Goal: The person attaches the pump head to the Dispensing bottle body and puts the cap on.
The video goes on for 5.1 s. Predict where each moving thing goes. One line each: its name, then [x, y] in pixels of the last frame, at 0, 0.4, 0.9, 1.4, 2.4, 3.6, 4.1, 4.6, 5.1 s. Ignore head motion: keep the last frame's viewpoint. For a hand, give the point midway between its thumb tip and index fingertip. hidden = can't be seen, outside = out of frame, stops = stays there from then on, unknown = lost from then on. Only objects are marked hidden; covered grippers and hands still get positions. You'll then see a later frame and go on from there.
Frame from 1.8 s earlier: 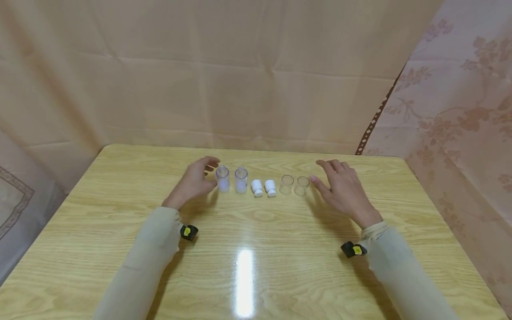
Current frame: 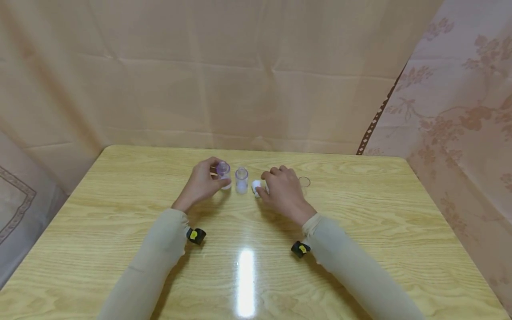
clear dispensing bottle body: [224, 175] [224, 176] [224, 176] [224, 171] [232, 167] [252, 178] [254, 182] stops
white pump head: [256, 188] [256, 188] [255, 186] [258, 179] [273, 176] [286, 171] [285, 172] [280, 177] [278, 178]
left hand: [229, 173] [228, 173] [229, 173] [229, 170] [240, 166] [259, 178] [262, 182] [262, 183] [265, 186]
right hand: [260, 184] [258, 186] [258, 188] [259, 178] [271, 174] [281, 172] [280, 174] [276, 178] [274, 182]

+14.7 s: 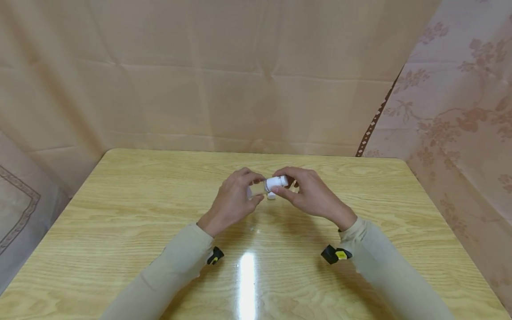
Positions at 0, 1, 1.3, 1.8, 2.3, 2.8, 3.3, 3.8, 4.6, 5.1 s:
white pump head: [276, 182] [278, 183] [277, 182] [277, 184] [278, 184] [268, 183] stops
clear plastic cap: hidden hidden hidden hidden hidden hidden [303, 187] [302, 186] [308, 180] [309, 173]
right hand: [273, 186] [274, 185] [273, 185] [273, 186] [273, 188] [287, 183] [298, 183] [300, 186] [305, 180] [305, 173]

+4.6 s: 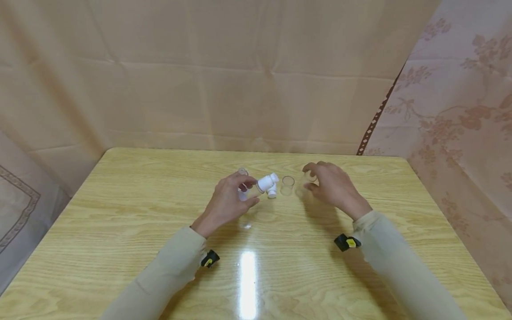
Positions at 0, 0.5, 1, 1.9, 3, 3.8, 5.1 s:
clear plastic cap: [308, 179] [309, 172] [301, 170] [291, 177] [282, 183] stops
left hand: [258, 193] [260, 193] [261, 194] [264, 193] [268, 194] stops
right hand: [305, 179] [305, 171] [300, 169] [289, 176] [282, 182] stops

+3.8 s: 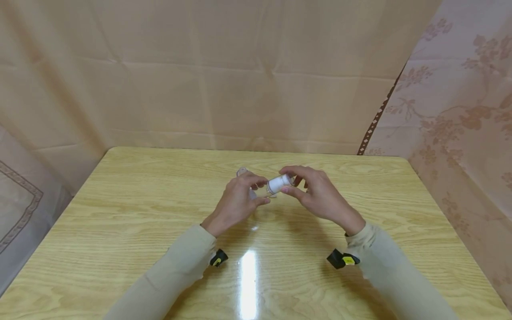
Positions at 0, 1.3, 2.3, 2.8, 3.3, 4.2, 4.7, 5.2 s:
clear dispensing bottle body: [259, 191] [260, 192] [237, 168] [225, 169] [225, 171] [222, 168] stops
white pump head: [278, 184] [279, 184] [242, 148] [225, 147] [223, 152] stops
clear plastic cap: [282, 182] [282, 183] [243, 145] [225, 144] [224, 149] stops
left hand: [270, 193] [271, 194] [243, 165] [230, 160] [229, 162] [226, 161] [219, 161] [226, 174]
right hand: [281, 182] [280, 183] [282, 188] [276, 195] [274, 201] [270, 203] [270, 203] [269, 198]

